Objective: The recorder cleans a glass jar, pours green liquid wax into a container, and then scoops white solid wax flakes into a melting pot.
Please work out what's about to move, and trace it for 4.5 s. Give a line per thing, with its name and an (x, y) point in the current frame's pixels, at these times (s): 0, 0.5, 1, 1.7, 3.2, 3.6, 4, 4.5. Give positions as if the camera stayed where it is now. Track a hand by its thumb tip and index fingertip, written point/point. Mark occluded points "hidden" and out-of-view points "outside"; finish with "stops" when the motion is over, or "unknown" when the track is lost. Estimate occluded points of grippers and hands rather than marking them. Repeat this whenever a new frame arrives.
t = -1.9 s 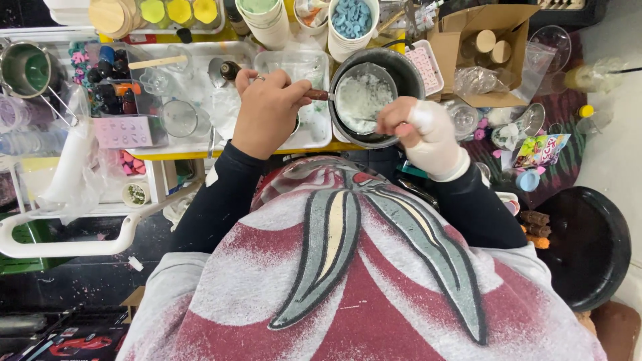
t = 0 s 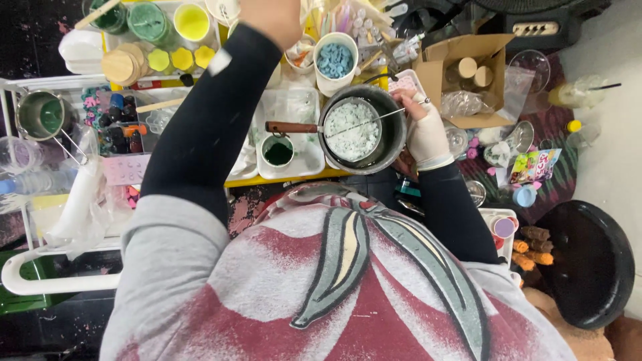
thin metal stirring rod: (369, 120) (373, 120) (377, 116) (383, 117) stops
clear plastic cup: hidden hidden (270, 1) (346, 191) (384, 203) (400, 207) (419, 208) (434, 198)
white paper cup: hidden hidden (269, 0) (342, 190) (387, 201) (419, 216) (455, 230) (472, 205)
right hand: (407, 99)/(399, 98) (417, 101)/(408, 84) (439, 104)/(441, 81) (366, 239)/(368, 191) (405, 245)/(370, 235) (424, 240)/(411, 235) (432, 266)/(447, 239) (440, 226)/(495, 177)

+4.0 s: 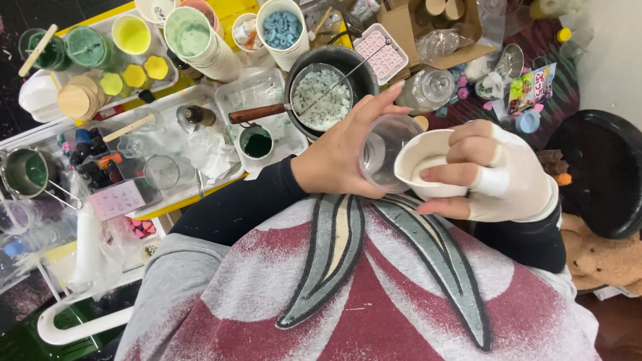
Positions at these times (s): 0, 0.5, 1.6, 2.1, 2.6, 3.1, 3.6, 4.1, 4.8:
clear plastic cup: (389, 152) (400, 138) (409, 150) (414, 155) (407, 152) (397, 142) (314, 158) (293, 162) (299, 162)
white paper cup: (430, 164) (454, 137) (414, 143) (418, 144) (419, 142) (422, 145) (417, 119) (409, 111) (409, 108)
left hand: (395, 195)/(398, 87) (402, 180)/(396, 59) (394, 170)/(479, 58) (393, 163)/(493, 71) (386, 165)/(480, 63) (401, 185)/(413, 64) (335, 199)/(242, 112) (323, 195)/(214, 124) (319, 203)/(230, 121)
right hand: (418, 208)/(422, 175) (429, 168)/(470, 101) (407, 159)/(459, 121) (385, 156)/(442, 109) (382, 164)/(444, 112) (393, 174)/(453, 116) (391, 134)/(440, 94) (388, 130)/(431, 83) (402, 128)/(418, 83)

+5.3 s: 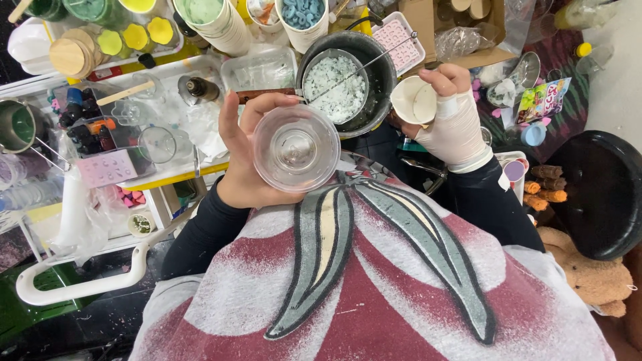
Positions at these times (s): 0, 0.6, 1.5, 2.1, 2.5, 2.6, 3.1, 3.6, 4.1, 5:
clear plastic cup: (296, 147) (298, 149) (294, 152) (288, 156) (315, 153) (326, 152) (397, 161) hidden hidden hidden
white paper cup: (413, 100) (411, 97) (398, 101) (388, 94) (437, 98) (445, 99) (394, 161) hidden hidden hidden
left hand: (312, 193)/(227, 92) (313, 191)/(228, 93) (313, 196)/(225, 97) (311, 195)/(222, 100) (322, 194)/(253, 86) (332, 193)/(273, 82) (385, 198)/(385, 88) (277, 106)/outside outside unknown
right hand: (403, 119)/(424, 73) (406, 113)/(417, 72) (398, 114)/(391, 78) (395, 105)/(367, 93) (412, 117)/(455, 62) (425, 117)/(467, 66) (399, 213)/(405, 121) (427, 88)/(440, 64) (430, 71)/(444, 50) (425, 80)/(440, 57)

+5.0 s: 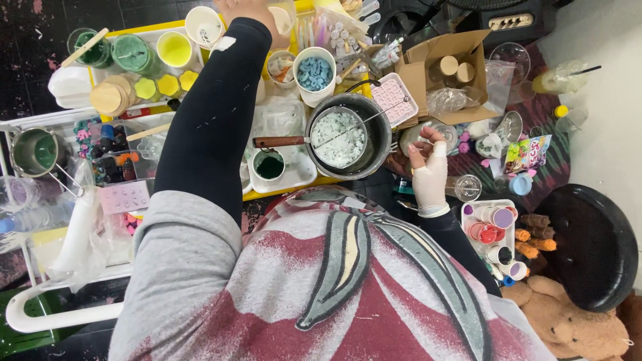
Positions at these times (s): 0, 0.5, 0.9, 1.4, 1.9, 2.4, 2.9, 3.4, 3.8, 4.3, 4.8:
thin metal stirring rod: (361, 123) (361, 123) (361, 132) (358, 147) (365, 166) (373, 126) (361, 143) (360, 164) (373, 151) (355, 138) (343, 172)
right hand: (410, 148)/(423, 130) (414, 132)/(407, 117) (395, 123)/(389, 118) (359, 154)/(359, 157) (369, 173)/(371, 172) (385, 127)/(383, 131) (368, 150)/(371, 151) (366, 164)/(368, 167) (386, 153)/(386, 156) (365, 153)/(369, 152) (346, 179)/(342, 174)

